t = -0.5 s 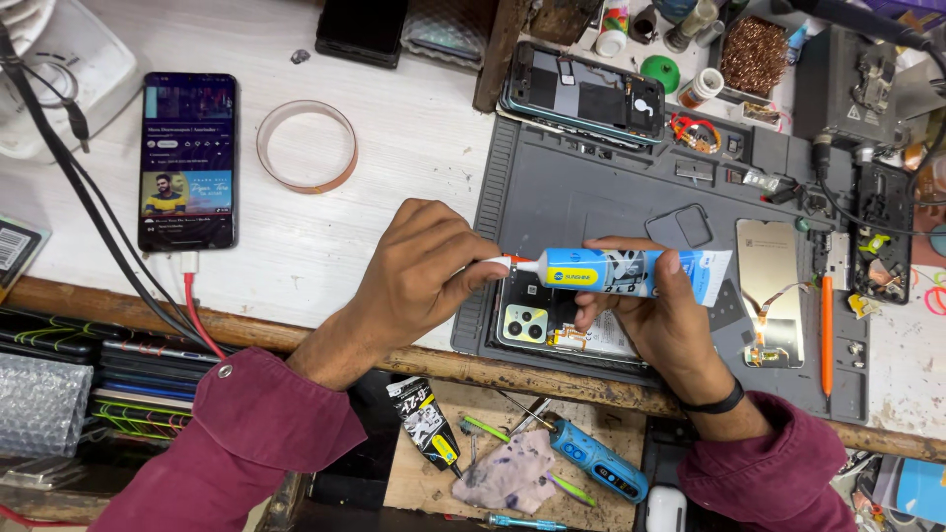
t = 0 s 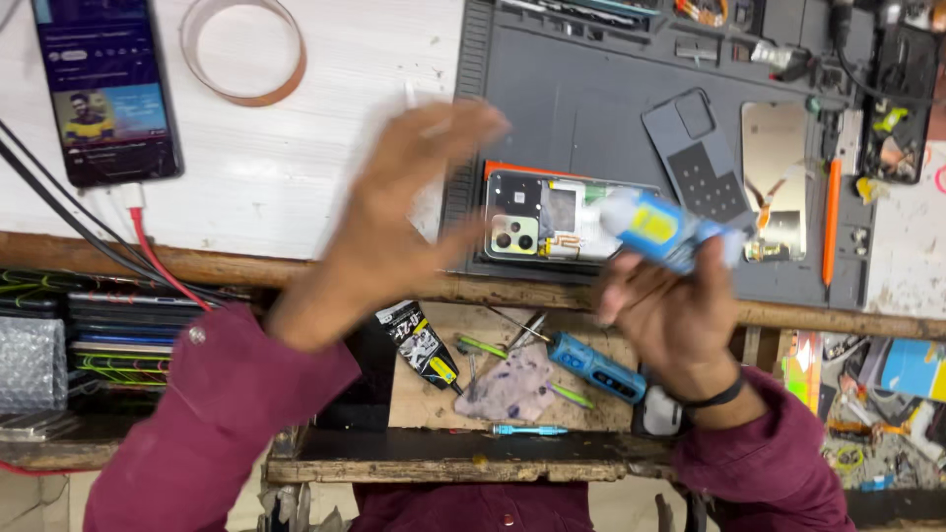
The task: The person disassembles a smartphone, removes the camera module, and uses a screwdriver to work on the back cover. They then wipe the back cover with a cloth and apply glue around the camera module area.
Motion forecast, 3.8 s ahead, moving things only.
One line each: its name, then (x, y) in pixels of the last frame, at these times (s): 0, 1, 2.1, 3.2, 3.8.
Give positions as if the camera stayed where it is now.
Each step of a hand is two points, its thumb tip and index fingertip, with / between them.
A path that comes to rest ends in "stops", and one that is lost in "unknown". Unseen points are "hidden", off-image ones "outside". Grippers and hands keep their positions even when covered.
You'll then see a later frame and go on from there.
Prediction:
blue glue tube: (673, 233) (530, 318) (498, 323) (647, 278) (643, 274)
stained pale pink cloth: (508, 386) (627, 270) (520, 416) (479, 399) (479, 399)
left hand: (518, 226)/(508, 123) (556, 349)/(580, 287) (526, 354)/(551, 276) (455, 209)/(451, 156) (458, 212)/(458, 176)
right hand: (723, 235)/(639, 227) (640, 305)/(614, 262) (562, 442)/(529, 424) (727, 252)/(639, 251) (695, 251)/(628, 261)

